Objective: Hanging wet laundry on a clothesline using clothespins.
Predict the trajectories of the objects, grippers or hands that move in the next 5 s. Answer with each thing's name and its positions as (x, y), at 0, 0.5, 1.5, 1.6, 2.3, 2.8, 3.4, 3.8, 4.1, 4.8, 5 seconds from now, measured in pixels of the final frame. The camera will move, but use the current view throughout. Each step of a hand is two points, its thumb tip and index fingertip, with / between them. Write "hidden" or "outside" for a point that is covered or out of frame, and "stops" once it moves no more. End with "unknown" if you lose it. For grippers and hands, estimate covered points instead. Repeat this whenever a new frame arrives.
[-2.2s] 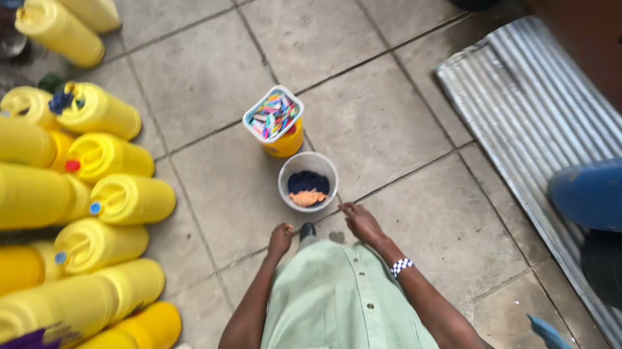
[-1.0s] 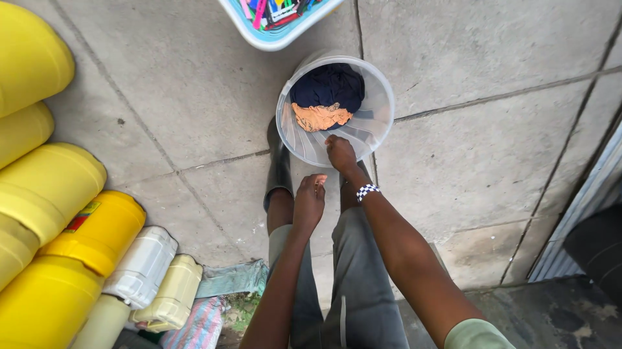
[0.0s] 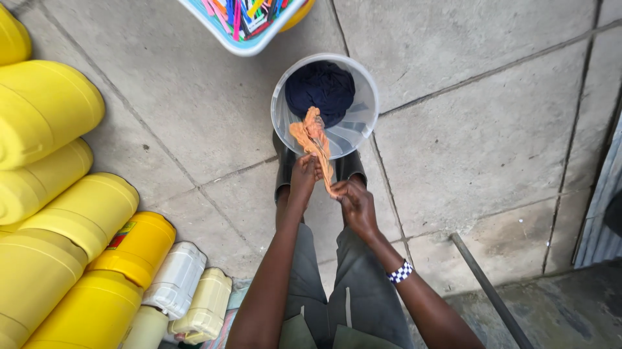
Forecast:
orange printed T-shirt: (313, 143) (337, 164) (360, 197) (384, 217) (392, 212) (392, 218) (412, 209) (415, 225) (434, 248) (470, 278) (466, 297)
left hand: (314, 157)/(319, 155) (298, 172)/(303, 155) (322, 202)/(288, 167) (360, 231)/(338, 200) (363, 233)/(365, 211) (334, 224)/(299, 203) (321, 227)/(314, 198) (340, 230)/(322, 199) (334, 292)/(341, 236) (355, 316)/(339, 305) (359, 344)/(349, 347)
right hand: (342, 196)/(338, 195) (383, 205)/(382, 206) (379, 239)/(359, 219) (379, 256)/(355, 232) (477, 204)/(489, 191) (474, 197)/(474, 186) (511, 176)/(520, 150) (552, 193)/(549, 176) (546, 217)/(553, 182) (612, 229)/(607, 210) (610, 234)/(618, 213)

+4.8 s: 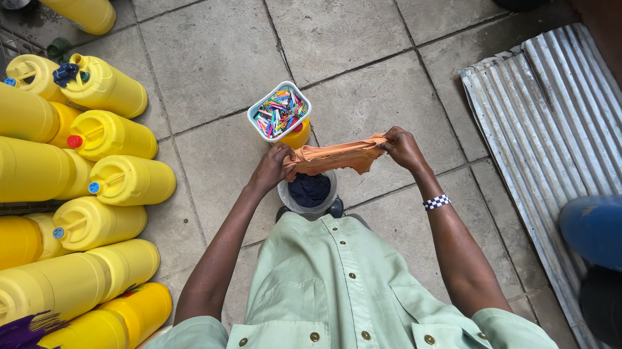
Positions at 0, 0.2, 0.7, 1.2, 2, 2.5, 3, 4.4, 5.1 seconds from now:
orange printed T-shirt: (336, 158) (333, 159) (357, 169) (361, 166) (328, 169) (317, 166) (319, 158) (323, 157) (308, 154)
left hand: (297, 168)/(291, 158) (295, 162)/(291, 154) (305, 152)/(302, 154) (354, 163)/(347, 154) (313, 149)/(309, 151) (310, 148)/(312, 155) (300, 143)/(302, 147) (297, 135)/(295, 137) (293, 133)/(294, 134)
right hand: (379, 145)/(379, 143) (380, 147)/(382, 143) (357, 154)/(357, 152) (365, 151)/(360, 152) (346, 168)/(347, 158) (324, 166)/(327, 156) (337, 155)/(341, 150) (363, 182)/(361, 181) (336, 157)/(338, 153)

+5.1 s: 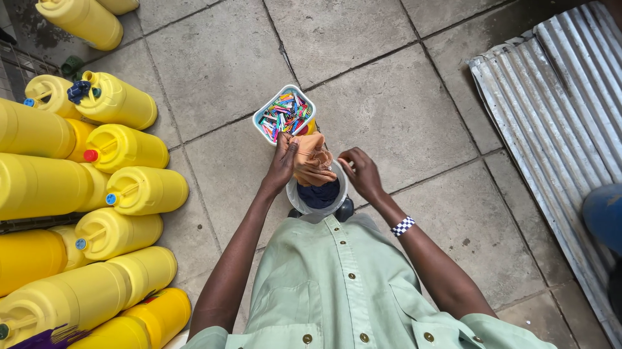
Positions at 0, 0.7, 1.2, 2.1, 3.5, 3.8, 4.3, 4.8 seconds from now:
orange printed T-shirt: (312, 159) (302, 160) (290, 154) (271, 159) (344, 149) (338, 158) (351, 157) (335, 162)
left hand: (295, 140)/(297, 141) (279, 140)/(285, 138) (245, 136)/(251, 138) (256, 140)/(258, 142) (280, 147)/(282, 119) (275, 147)/(274, 135) (272, 127)/(269, 125) (307, 165)/(310, 163)
right hand: (340, 160)/(342, 156) (343, 163)/(340, 165) (346, 150)/(348, 149) (285, 158)/(290, 151) (420, 121)/(420, 127) (417, 126)/(416, 131) (461, 130)/(456, 134) (397, 152)/(395, 159)

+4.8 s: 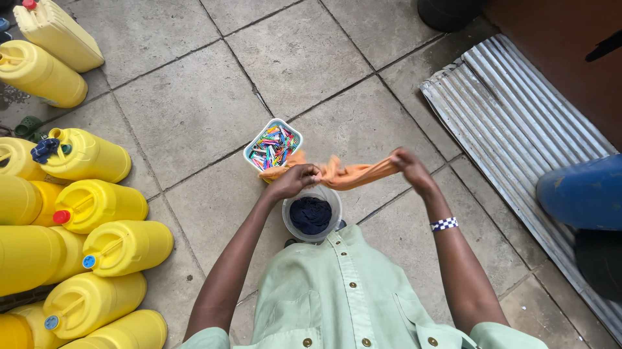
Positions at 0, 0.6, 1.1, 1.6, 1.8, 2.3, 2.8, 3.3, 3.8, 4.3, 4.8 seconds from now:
orange printed T-shirt: (342, 174) (341, 177) (306, 144) (304, 151) (298, 164) (243, 203) (218, 160) (220, 136) (207, 120) (197, 76) (205, 26)
green and pink clothespins: hidden hidden hidden hidden hidden hidden hidden hidden (273, 146) (219, 95) (218, 29)
left hand: (319, 179)/(320, 178) (271, 157)/(274, 158) (219, 124)/(218, 126) (210, 119)/(209, 120) (214, 134)/(213, 135) (236, 195)/(238, 185) (212, 166)/(210, 162) (203, 151)/(204, 149) (193, 125)/(196, 121) (194, 78)/(198, 77) (197, 28)/(202, 25)
right hand: (394, 158)/(393, 165) (412, 157)/(409, 160) (401, 119)/(403, 124) (396, 125)/(398, 130) (380, 140)/(378, 143) (239, 190)/(238, 190) (272, 158)/(273, 156) (267, 150)/(272, 141) (271, 144)/(273, 147) (212, 96)/(213, 97) (213, 30)/(214, 24)

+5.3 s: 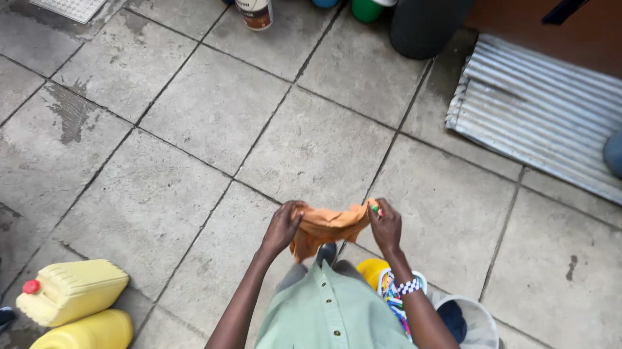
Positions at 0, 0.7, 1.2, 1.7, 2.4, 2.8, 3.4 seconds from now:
orange printed T-shirt: (330, 226) (324, 93) (318, 34) outside outside outside outside
green and pink clothespins: (376, 209) (396, 103) (385, 40) outside outside outside outside
left hand: (301, 214)/(301, 205) (271, 80)/(268, 80) (262, 16)/(262, 19) outside outside outside outside
right hand: (370, 205)/(376, 201) (389, 96)/(391, 109) (381, 27)/(383, 39) outside outside outside outside

